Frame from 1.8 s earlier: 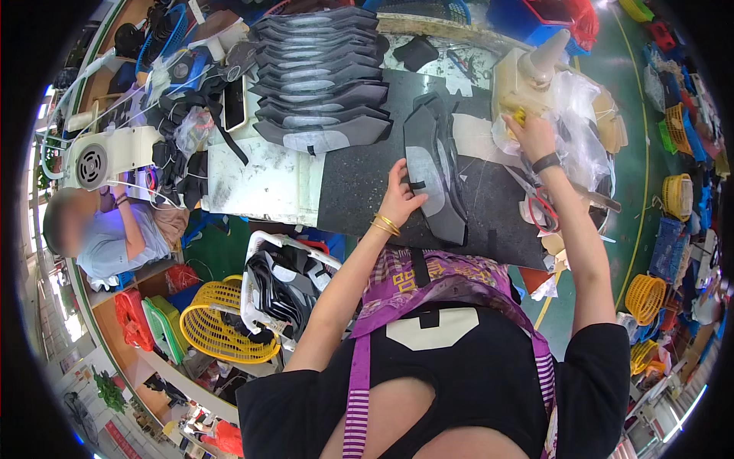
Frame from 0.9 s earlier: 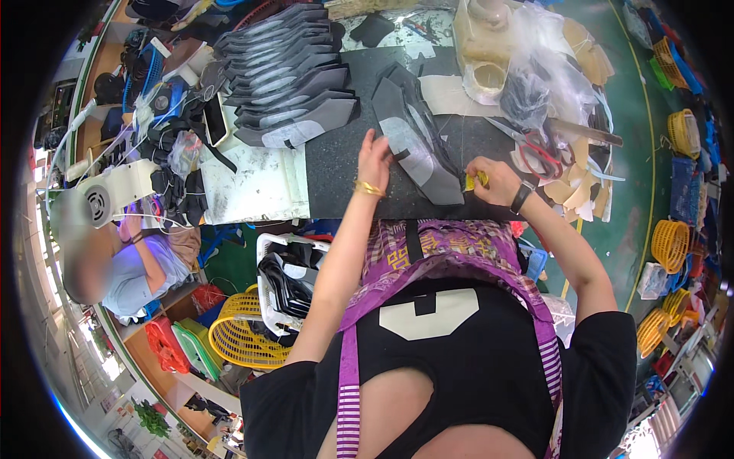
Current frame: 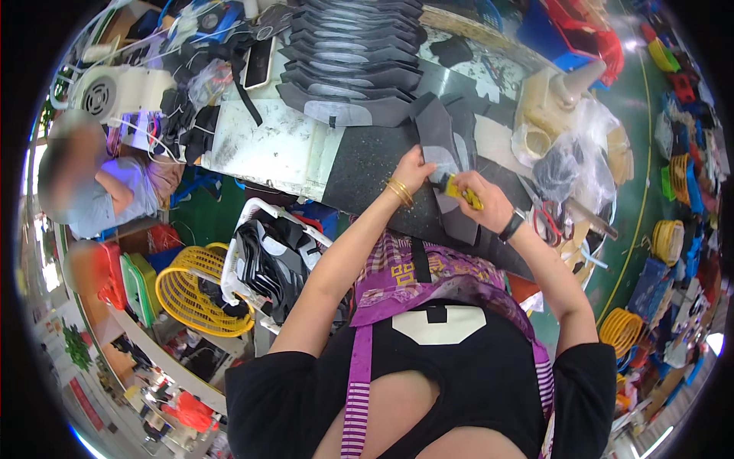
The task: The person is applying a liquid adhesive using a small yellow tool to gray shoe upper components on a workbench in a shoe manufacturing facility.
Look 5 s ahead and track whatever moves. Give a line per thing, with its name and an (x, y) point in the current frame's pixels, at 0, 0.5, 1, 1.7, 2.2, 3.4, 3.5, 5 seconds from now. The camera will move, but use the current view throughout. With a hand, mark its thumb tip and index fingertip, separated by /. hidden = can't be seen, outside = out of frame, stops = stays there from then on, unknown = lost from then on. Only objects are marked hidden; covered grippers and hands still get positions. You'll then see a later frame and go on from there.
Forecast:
yellow glue brush: (462, 194) (484, 180) (553, 140) (477, 127) (483, 159) (469, 216) (474, 221) (547, 128)
gray shoe upper piece: (443, 168) (369, 169) (338, 132) (336, 124) stops
gray shoe upper piece: (464, 155) (464, 155) (464, 155) (464, 155) (464, 155) (457, 161) (458, 162) (315, 148)
left hand: (436, 165)/(436, 152) (347, 164)/(335, 149) (316, 136)/(293, 136) (442, 199)/(439, 173) (443, 195)/(435, 170) (446, 152)/(435, 135) (443, 151)/(435, 136) (300, 166)/(272, 152)
right hand: (464, 199)/(463, 187) (481, 188)/(469, 172) (553, 131)/(561, 143) (478, 119)/(480, 124) (482, 147)/(485, 158) (462, 217)/(472, 211) (461, 221)/(472, 218) (545, 117)/(553, 133)

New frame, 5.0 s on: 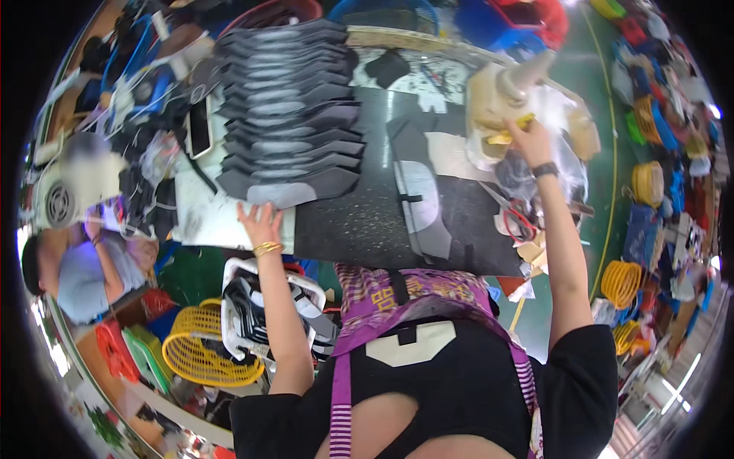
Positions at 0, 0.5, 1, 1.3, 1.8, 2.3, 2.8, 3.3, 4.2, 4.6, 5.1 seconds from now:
yellow glue brush: (510, 131) (479, 149) (437, 146) (453, 177) (465, 233) (463, 229) (470, 216) (469, 234) (438, 168) (471, 130) (459, 194)
gray shoe upper piece: (421, 192) (421, 192) (421, 192) (421, 192) (421, 192) (418, 191) (421, 192) (420, 190) (426, 194) (435, 199) (416, 205)
left hand: (272, 211)/(243, 201) (416, 217)/(411, 192) (418, 218)/(407, 189) (415, 219)/(406, 190) (405, 202)/(402, 173) (408, 172)/(399, 154) (409, 173)/(401, 156) (409, 173)/(400, 155) (406, 172)/(410, 169) (431, 194)/(428, 184) (406, 208)/(402, 188)
right hand: (507, 120)/(517, 134) (472, 142)/(484, 152) (434, 138)/(443, 147) (449, 176)/(453, 180) (466, 234)/(463, 227) (462, 225)/(466, 219) (468, 216)/(467, 208) (466, 236)/(465, 231) (432, 167)/(443, 167) (463, 122)/(466, 120) (438, 188)/(439, 187)

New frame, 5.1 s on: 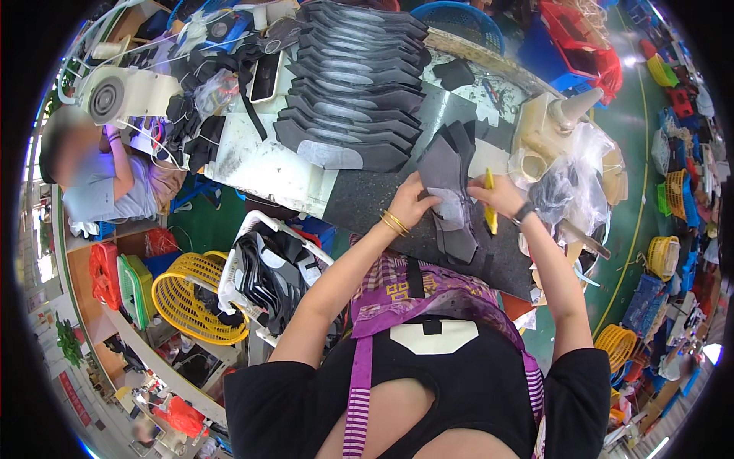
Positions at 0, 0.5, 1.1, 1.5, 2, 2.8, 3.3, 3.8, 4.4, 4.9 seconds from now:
yellow glue brush: (490, 202) (478, 210) (494, 219) (545, 157) (526, 151) (498, 137) (486, 183) (479, 240) (464, 231) (515, 185)
gray shoe upper piece: (448, 201) (451, 248) (343, 162) (329, 165) (336, 166) stops
gray shoe upper piece: (464, 149) (464, 149) (464, 149) (464, 149) (464, 149) (464, 149) (464, 149) (464, 149) (460, 177) (463, 183)
left hand: (439, 201)/(439, 181) (433, 251)/(441, 241) (325, 165)/(300, 158) (304, 168)/(303, 166) (447, 196)/(449, 176) (441, 209)/(454, 185) unknown
right hand: (472, 191)/(471, 191) (466, 209)/(462, 194) (478, 209)/(479, 201) (541, 145)/(547, 163) (515, 150)/(531, 157) (493, 134)/(499, 139) (484, 179)/(485, 182) (476, 241)/(477, 234) (456, 225)/(466, 227) (513, 183)/(516, 183)

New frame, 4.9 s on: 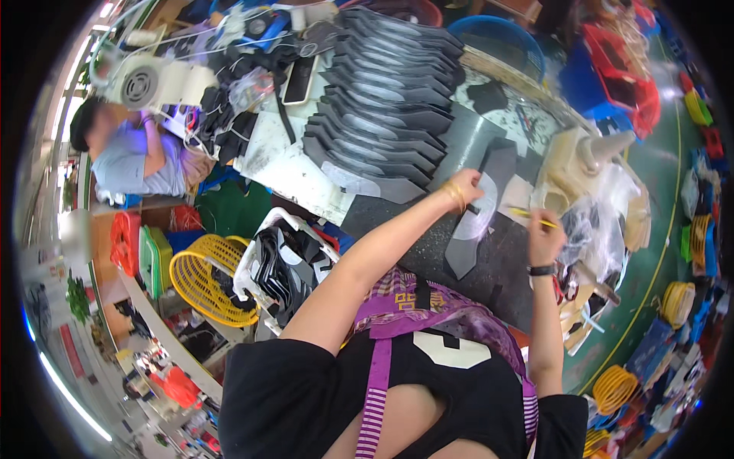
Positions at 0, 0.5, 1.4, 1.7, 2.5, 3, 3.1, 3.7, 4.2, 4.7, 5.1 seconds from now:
gray shoe upper piece: (482, 209) (355, 199) (355, 186) stops
gray shoe upper piece: hidden hidden (285, 249) (285, 249) (293, 248) (305, 257) (305, 258) (488, 179) (483, 218) stops
gray shoe upper piece: hidden hidden (347, 267) (350, 269) (289, 285) (289, 285) (289, 285) (338, 266) (334, 274) (336, 300) (414, 223)
left hand: (481, 192)/(477, 179) (343, 202)/(327, 185) (322, 260)/(323, 264) (353, 264)/(336, 264) (306, 264)/(307, 251) (304, 259)/(310, 245) (307, 261)/(310, 250) (349, 281)/(325, 281) (336, 295)/(321, 286) (335, 325)/(330, 307) (418, 273)/(408, 234)
right hand: (532, 214)/(535, 214) (554, 232)/(562, 206) (415, 213)/(407, 206) (338, 252)/(330, 251) (286, 218)/(290, 225) (317, 259)/(318, 256) (321, 260)/(325, 251) (495, 200)/(502, 182) (478, 220)/(486, 204) (363, 303)/(338, 294) (422, 256)/(431, 226)

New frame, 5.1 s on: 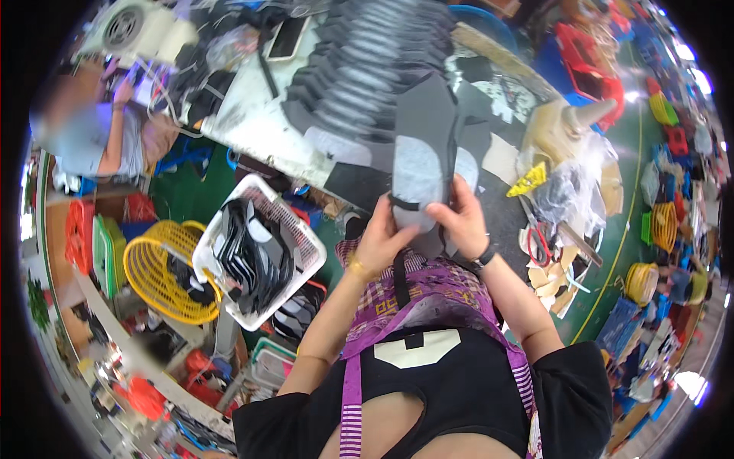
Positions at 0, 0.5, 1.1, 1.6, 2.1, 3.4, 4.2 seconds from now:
yellow glue brush: (528, 180) (537, 167) (534, 153) (485, 145) (515, 168) (481, 244) (481, 178)
gray shoe upper piece: (420, 170) (453, 178) stops
left hand: (418, 230)/(405, 189) (444, 193)/(434, 155) (449, 189)/(443, 162) (450, 201)/(447, 164) (444, 204)/(437, 161) (440, 187)/(432, 160) (444, 156)/(436, 145)
right hand: (428, 206)/(434, 176) (530, 181)/(529, 170) (544, 146)/(536, 154) (480, 138)/(487, 141) (512, 160)/(519, 166) (480, 241)/(483, 234) (472, 177)/(482, 174)

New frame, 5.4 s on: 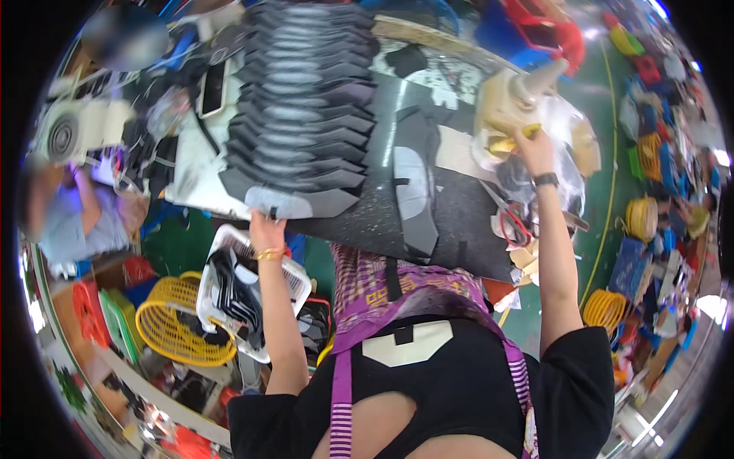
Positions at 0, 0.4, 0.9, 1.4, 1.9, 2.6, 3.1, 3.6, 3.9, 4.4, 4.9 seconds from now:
yellow glue brush: (514, 139) (484, 141) (440, 132) (442, 164) (506, 138) (456, 230) (430, 165) (440, 185) (449, 186) (510, 144) (444, 151)
gray shoe upper piece: (414, 181) (414, 181) (414, 181) (414, 181) (414, 181) (414, 181) (418, 181) (418, 231) (284, 221) (287, 212) (287, 212)
left hand: (250, 212)/(257, 202) (326, 198)/(312, 180) (408, 209)/(395, 175) (409, 209)/(391, 172) (405, 201)/(392, 172) (392, 159)/(387, 155) (396, 153)/(395, 151) (403, 226)/(404, 213) (283, 226)/(256, 215) (253, 221)/(237, 216) (410, 210)/(410, 185)
right hand: (507, 130)/(513, 134) (474, 141)/(490, 140) (438, 129)/(443, 129) (441, 158)/(442, 162) (491, 136)/(507, 143) (451, 232)/(454, 223) (423, 167)/(432, 173) (441, 191)/(422, 180) (445, 189)/(432, 179) (502, 135)/(515, 148) (451, 149)/(454, 146)

